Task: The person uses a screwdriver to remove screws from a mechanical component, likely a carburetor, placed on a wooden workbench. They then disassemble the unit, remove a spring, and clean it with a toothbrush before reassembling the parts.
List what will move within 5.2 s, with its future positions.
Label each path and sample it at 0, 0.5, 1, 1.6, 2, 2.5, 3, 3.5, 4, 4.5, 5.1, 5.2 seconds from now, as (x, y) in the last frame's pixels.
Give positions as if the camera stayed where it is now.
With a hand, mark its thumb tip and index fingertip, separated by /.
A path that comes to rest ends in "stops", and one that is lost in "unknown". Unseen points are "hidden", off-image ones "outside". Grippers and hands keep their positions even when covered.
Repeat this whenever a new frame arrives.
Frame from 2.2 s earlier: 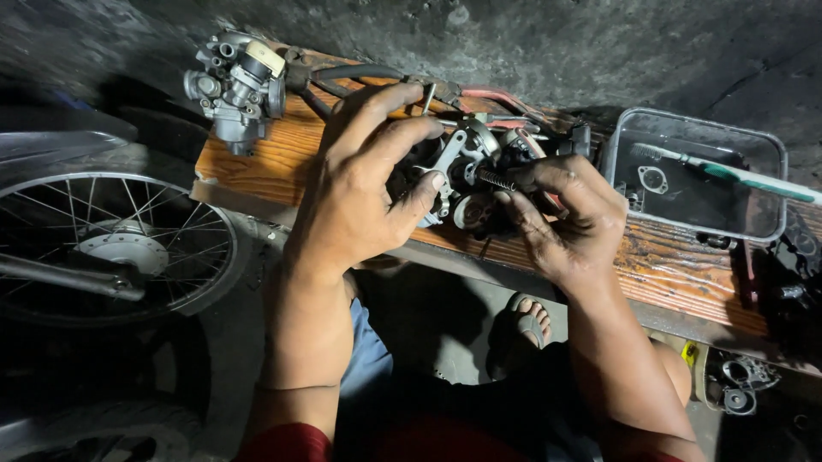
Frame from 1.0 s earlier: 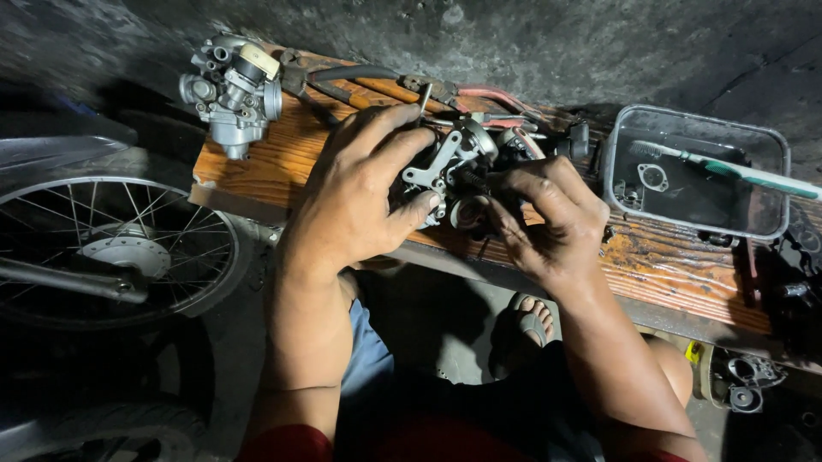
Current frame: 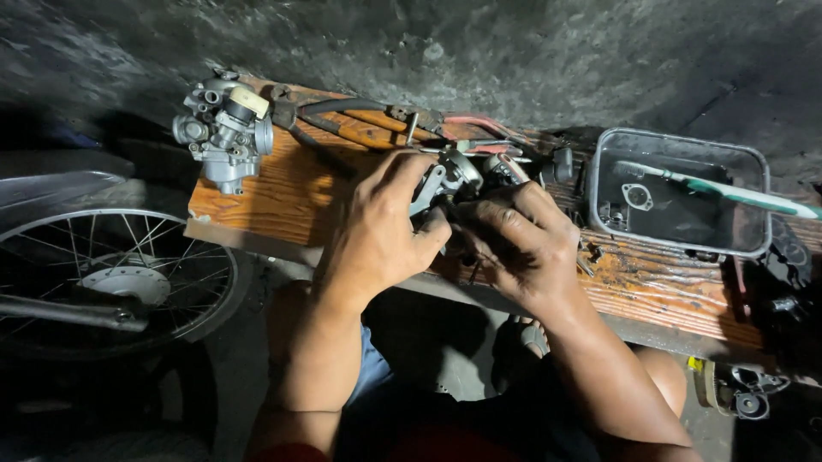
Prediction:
left hand: (441, 216)/(441, 165) (439, 208)/(441, 162) (433, 207)/(434, 165) (435, 222)/(456, 185) (438, 214)/(451, 187) (435, 216)/(460, 187) (431, 219)/(458, 166) (443, 223)/(457, 172) (440, 223)/(457, 179) stops
right hand: (468, 233)/(468, 214) (464, 231)/(461, 211) (468, 230)/(463, 211) (467, 227)/(461, 199) (468, 228)/(469, 211) (465, 228)/(466, 212) (466, 223)/(467, 205) (466, 215)/(472, 199) (468, 216)/(478, 198) (469, 214)/(480, 194) (470, 225)/(473, 190) (470, 224)/(474, 194)

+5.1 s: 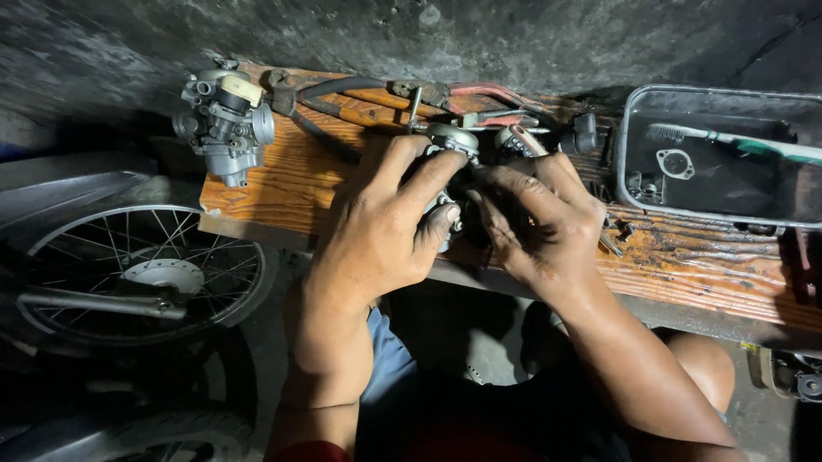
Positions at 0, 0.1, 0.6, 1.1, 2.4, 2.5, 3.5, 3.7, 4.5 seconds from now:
silver carburetor with throttle pulley and bracket: (446, 184) (445, 185) (448, 183) (449, 184) (450, 182) (450, 181) (448, 178) (446, 181) (471, 189)
left hand: (445, 212)/(461, 157) (449, 211)/(460, 161) (447, 212)/(460, 167) (451, 211)/(465, 172) (451, 209)/(462, 184) (451, 209)/(462, 184) (450, 207)/(459, 178) stops
right hand: (484, 211)/(485, 174) (485, 209)/(487, 177) (484, 203)/(487, 177) (485, 206)/(482, 180) (497, 210)/(493, 176) (494, 206)/(490, 176) (492, 216)/(489, 186) (493, 212)/(489, 179) (609, 154)/(629, 136)

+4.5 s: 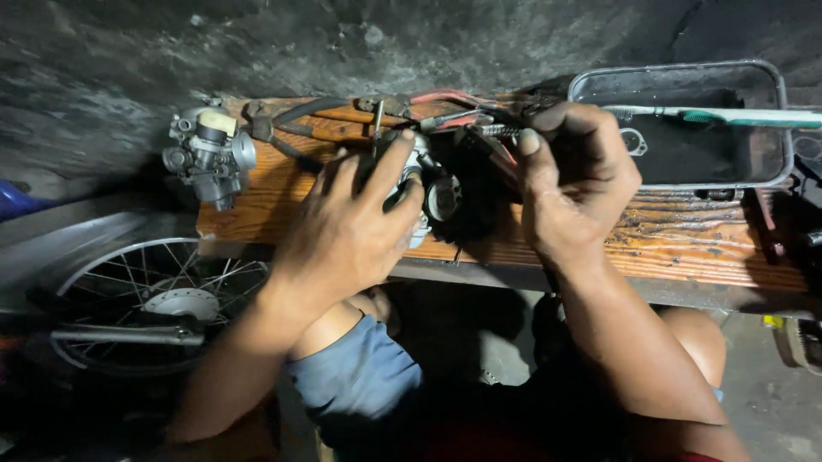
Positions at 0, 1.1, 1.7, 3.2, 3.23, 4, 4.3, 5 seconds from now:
silver carburetor with throttle pulley and bracket: (421, 190) (396, 193) (382, 191) (379, 191) (379, 192) (396, 198) (386, 186) (390, 188)
small coil spring: (501, 131) (457, 165) hidden hidden hidden hidden hidden hidden
small black diaphragm with brass center: hidden (390, 184) hidden (370, 182) (370, 182) (387, 189) hidden hidden
left hand: (408, 217)/(413, 180) (415, 236)/(398, 185) (425, 229)/(376, 177) (398, 244)/(353, 156) (400, 246)/(357, 158) (406, 242)/(384, 191) (399, 230)/(374, 178) (393, 235)/(375, 185)
right hand: (531, 141)/(544, 123) (484, 170)/(488, 154) (489, 186)/(491, 159) (496, 189)/(501, 175) (490, 191)/(496, 177) (432, 243)/(419, 199) (424, 241)/(400, 192) (437, 242)/(397, 178)

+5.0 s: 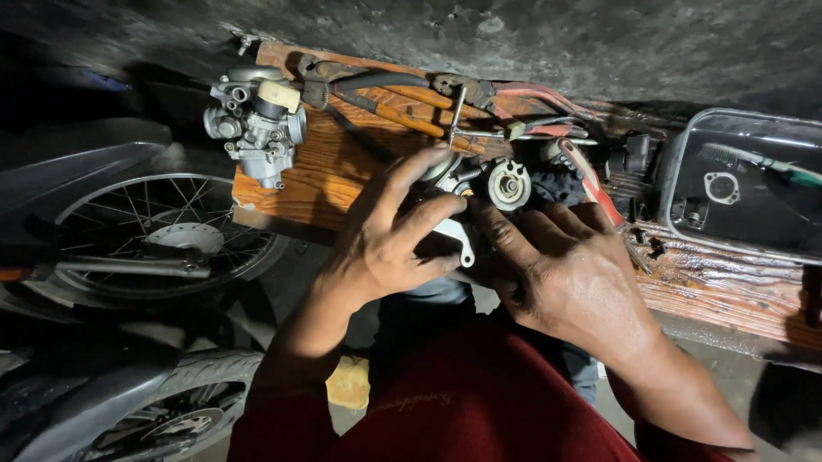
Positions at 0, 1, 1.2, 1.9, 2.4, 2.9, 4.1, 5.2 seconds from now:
left hand: (463, 253)/(464, 206) (456, 255)/(467, 203) (468, 266)/(476, 200) (450, 273)/(466, 219) (448, 273)/(460, 212) (444, 266)/(454, 220) (457, 260)/(468, 206) (480, 260)/(481, 205)
right hand: (512, 272)/(487, 198) (505, 285)/(489, 214) (512, 289)/(505, 228) (540, 282)/(534, 259) (545, 280)/(542, 264) (542, 280)/(536, 257) stops

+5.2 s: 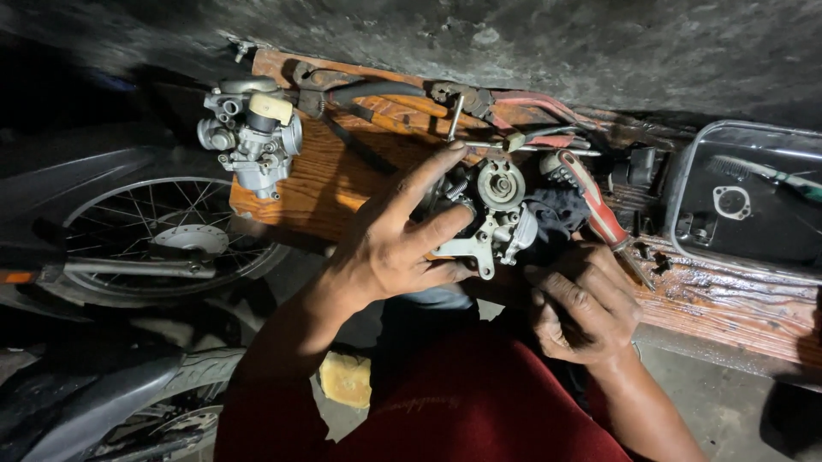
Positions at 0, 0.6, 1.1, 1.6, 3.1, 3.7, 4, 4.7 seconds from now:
silver carburetor with throttle pulley and bracket: (483, 214) (483, 211) (484, 214) (501, 244) (504, 248) (505, 249) (506, 248) (488, 217)
small black diaphragm with brass center: hidden (465, 211) (468, 213) (488, 249) (491, 253) (492, 253) (493, 251) (468, 210)
left hand: (478, 269)/(477, 216) (483, 260)/(468, 215) (480, 262)/(470, 210) (489, 273)/(495, 248) (491, 268)/(491, 256) (495, 272)/(494, 257) (498, 269)/(503, 255) (488, 260)/(473, 214)
right hand: (538, 290)/(534, 273) (534, 285)/(530, 265) (538, 285)/(529, 267) (539, 304)/(537, 288) (544, 309)/(539, 291) (544, 305)/(538, 290) (544, 309)/(536, 289) (544, 299)/(538, 287)

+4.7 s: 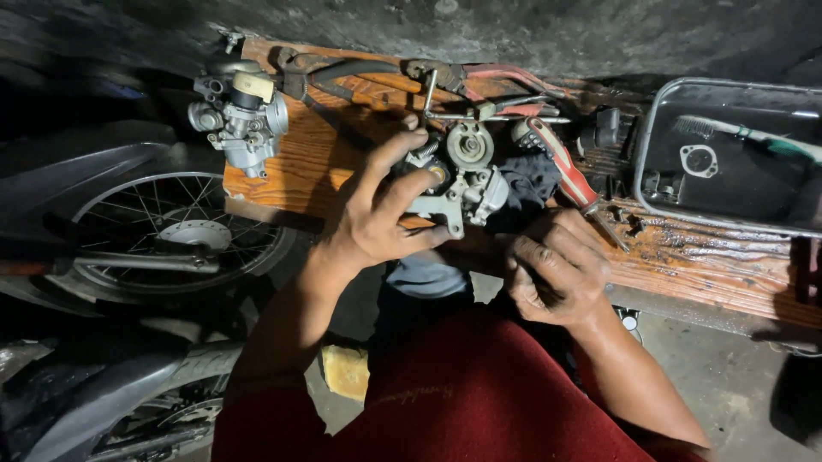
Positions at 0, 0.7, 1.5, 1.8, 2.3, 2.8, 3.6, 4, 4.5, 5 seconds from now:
small black diaphragm with brass center: (437, 175) (440, 177) (436, 139) (435, 139) (436, 143) (435, 145) (441, 156) (437, 166) (440, 170) (441, 174)
left hand: (459, 224)/(440, 177) (408, 189)/(437, 177) (418, 148)/(427, 136) (414, 142)/(414, 123) (413, 150)/(455, 128) (437, 156)/(436, 139) (439, 170)/(456, 137) (427, 168)/(439, 166) (432, 168)/(433, 177) (428, 174)/(439, 170)

